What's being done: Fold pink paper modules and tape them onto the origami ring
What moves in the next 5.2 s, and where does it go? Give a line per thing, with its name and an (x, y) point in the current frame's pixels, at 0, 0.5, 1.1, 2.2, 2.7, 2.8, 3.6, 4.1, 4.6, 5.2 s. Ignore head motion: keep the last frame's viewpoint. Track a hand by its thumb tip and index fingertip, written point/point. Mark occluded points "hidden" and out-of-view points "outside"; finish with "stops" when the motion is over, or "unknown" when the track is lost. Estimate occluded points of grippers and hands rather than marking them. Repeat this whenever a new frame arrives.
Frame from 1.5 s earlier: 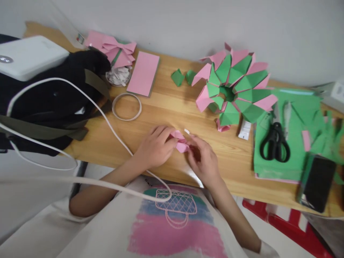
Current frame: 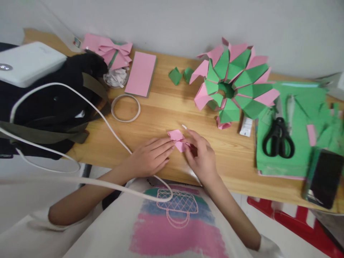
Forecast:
right hand: (187, 145)/(186, 131) (185, 145)/(183, 132) (186, 151)/(187, 137) (185, 147)/(181, 144) stops

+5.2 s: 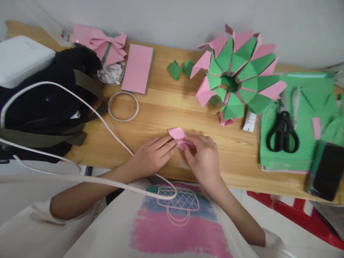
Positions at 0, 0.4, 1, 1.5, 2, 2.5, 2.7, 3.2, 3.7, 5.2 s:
pink folded paper module: (180, 139) (181, 139) (181, 138) (181, 138) (172, 144) (165, 143) (168, 140) hidden hidden hidden
left hand: (170, 154)/(179, 146) (169, 153)/(177, 147) (171, 154)/(178, 146) (168, 154)/(179, 145) (158, 158)/(169, 152) (153, 140)/(162, 133) (156, 133)/(163, 132) unknown
right hand: (183, 143)/(183, 142) (188, 144)/(187, 136) (183, 151)/(182, 140) (185, 151)/(182, 141) (184, 147)/(185, 149) (173, 145)/(177, 151) (178, 140)/(180, 146) unknown

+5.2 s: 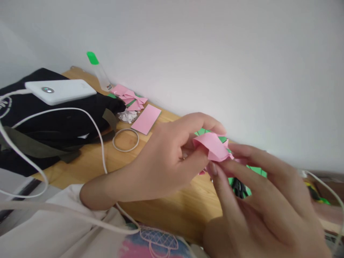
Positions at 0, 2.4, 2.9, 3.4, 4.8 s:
pink folded paper module: (213, 148) (228, 159) (221, 146) (211, 148) (210, 148)
left hand: (200, 147)/(225, 139) (218, 164)/(241, 137) (212, 151)/(234, 125) (209, 152)/(228, 124) (205, 153)/(224, 123)
right hand: (219, 168)/(219, 163) (224, 163)/(258, 142) (219, 164)/(229, 155) (217, 156)/(219, 151) (217, 160)/(215, 160)

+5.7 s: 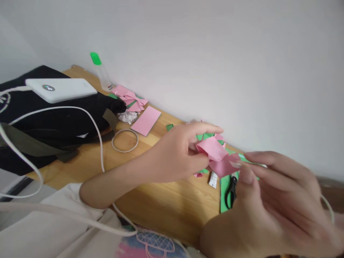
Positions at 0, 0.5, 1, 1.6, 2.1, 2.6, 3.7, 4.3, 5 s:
pink folded paper module: (218, 157) (102, 138) (81, 147) (177, 142) (226, 147) (216, 145) (215, 146) (217, 152) (217, 161)
left hand: (210, 158)/(231, 133) (98, 139)/(104, 123) (76, 148)/(82, 131) (163, 145)/(176, 112) (225, 141)/(231, 126) (214, 140)/(225, 125) (213, 148)/(218, 135) (209, 147)/(218, 147) (208, 142)/(221, 154)

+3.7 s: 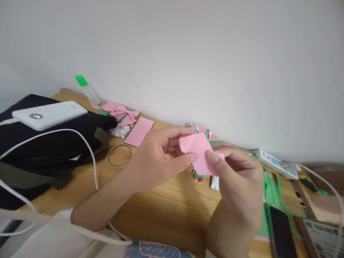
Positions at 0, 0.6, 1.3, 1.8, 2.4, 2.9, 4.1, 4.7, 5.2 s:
pink folded paper module: (201, 153) (203, 159) (203, 170) (206, 166) (206, 162) (205, 156) (205, 158) (206, 157) (207, 209)
left hand: (199, 156)/(202, 141) (195, 155)/(203, 154) (190, 152)/(204, 162) (199, 157)/(202, 159) (201, 156)/(203, 148) (205, 163)/(211, 148) (203, 153)/(204, 170) (207, 161)/(201, 174) (210, 205)/(196, 223)
right hand: (207, 153)/(209, 163) (203, 158)/(202, 155) (217, 163)/(213, 160) (204, 162)/(204, 163) (229, 150)/(209, 168) (215, 154)/(216, 158) (214, 163)/(215, 162) (208, 164)/(206, 155) (214, 214)/(213, 224)

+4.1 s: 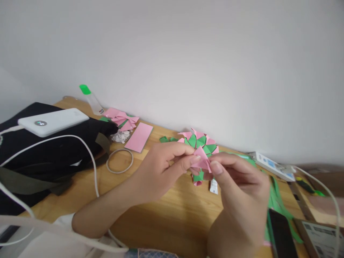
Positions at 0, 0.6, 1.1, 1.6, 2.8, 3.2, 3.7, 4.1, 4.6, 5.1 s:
pink folded paper module: (200, 160) (201, 159) (202, 205) (216, 237) (160, 170) (159, 164) (161, 163) stops
pink folded paper module: (197, 183) (197, 183) (197, 183) (197, 183) (197, 183) (196, 181) (195, 178) (192, 176) (196, 203) (192, 203)
green and pink origami ring: (198, 143) (198, 143) (198, 143) (198, 143) (199, 154) (195, 155) (196, 155) (197, 156) (193, 159) (193, 159)
left hand: (198, 155)/(201, 171) (202, 162)/(198, 175) (205, 202)/(194, 219) (216, 232)/(199, 243) (163, 171)/(158, 166) (161, 168)/(158, 161) (168, 173)/(169, 170) (193, 177)/(189, 184) (189, 192)/(183, 190) (191, 208)/(196, 204)
right hand: (209, 164)/(210, 163) (204, 165)/(202, 156) (208, 208)/(208, 217) (209, 235)/(208, 236) (215, 172)/(210, 179) (200, 187)/(199, 180) (198, 184)/(197, 188) (195, 177)/(195, 182) (203, 206)/(201, 208) (199, 210)/(198, 212)

